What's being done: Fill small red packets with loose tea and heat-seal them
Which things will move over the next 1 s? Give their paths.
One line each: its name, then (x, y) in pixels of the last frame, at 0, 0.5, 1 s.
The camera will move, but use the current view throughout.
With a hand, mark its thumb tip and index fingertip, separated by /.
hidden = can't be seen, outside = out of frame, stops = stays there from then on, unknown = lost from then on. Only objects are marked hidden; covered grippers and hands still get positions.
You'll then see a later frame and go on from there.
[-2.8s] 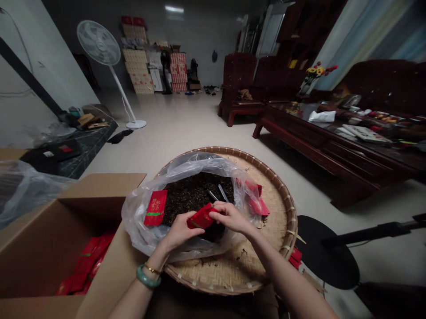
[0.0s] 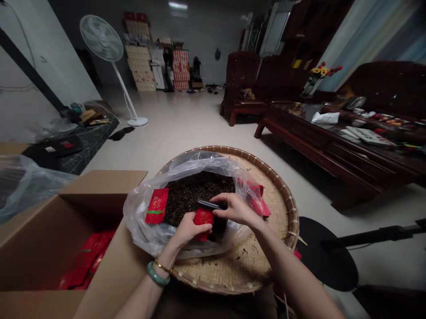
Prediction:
handheld heat sealer: (212, 205) (222, 195) hidden
right hand: (215, 212)/(209, 202) (222, 205)/(219, 193) (201, 205)/(206, 210)

